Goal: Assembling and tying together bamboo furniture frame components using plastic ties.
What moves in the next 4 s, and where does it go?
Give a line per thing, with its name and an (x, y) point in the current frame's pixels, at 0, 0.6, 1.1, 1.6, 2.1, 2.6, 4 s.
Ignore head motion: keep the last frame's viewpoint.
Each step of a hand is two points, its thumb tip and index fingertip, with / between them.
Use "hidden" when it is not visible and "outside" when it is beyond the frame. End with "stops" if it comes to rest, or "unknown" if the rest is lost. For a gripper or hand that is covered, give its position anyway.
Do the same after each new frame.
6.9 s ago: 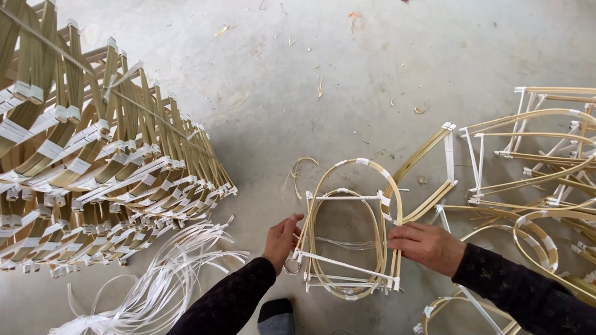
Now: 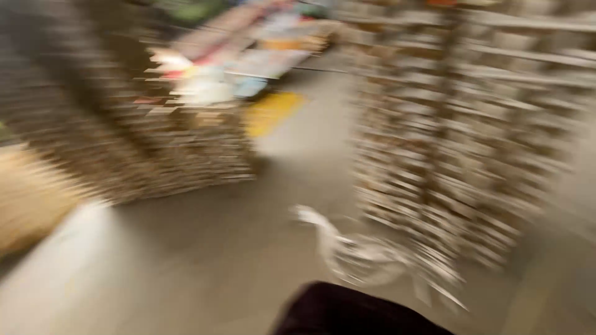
left hand: (511, 306)/(527, 293) outside outside outside outside outside outside
right hand: (563, 312)/(558, 297) outside outside outside outside outside outside

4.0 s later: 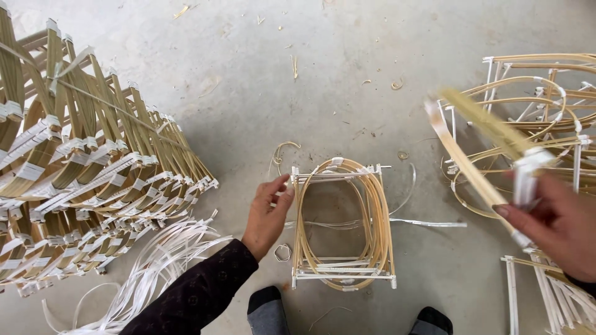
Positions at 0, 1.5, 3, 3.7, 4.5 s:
stack of arched bamboo frames: (343, 225) (348, 228) (308, 239) stops
arched bamboo frame with white crossbar: (489, 163) (351, 231) hidden hidden hidden
white plastic tie: (326, 224) (326, 224) (288, 229) (283, 222) (280, 225)
left hand: (291, 192)/(290, 175) (290, 209)/(293, 218) (265, 238)/(278, 232) (270, 225)/(279, 226) (270, 228)/(278, 233)
right hand: (505, 216)/(503, 196) (401, 192)/(387, 193) (331, 226)/(321, 220) (315, 228)/(317, 224) (309, 223)/(313, 221)

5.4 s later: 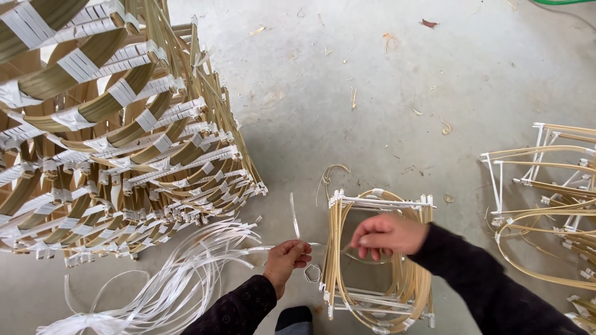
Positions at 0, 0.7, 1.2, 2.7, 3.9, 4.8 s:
white plastic tie: (321, 245) (324, 250) (302, 241) (343, 243) (334, 230) (342, 246)
left hand: (301, 244)/(308, 248) (306, 242)/(314, 240) (240, 228)/(247, 225) (331, 256)/(340, 247) (326, 225)/(329, 236) (331, 237)/(329, 235)
right hand: (364, 243)/(357, 247) (352, 262)/(340, 251) (360, 246)/(353, 237) (345, 235)/(341, 238) (342, 232)/(336, 217) (339, 245)/(335, 235)

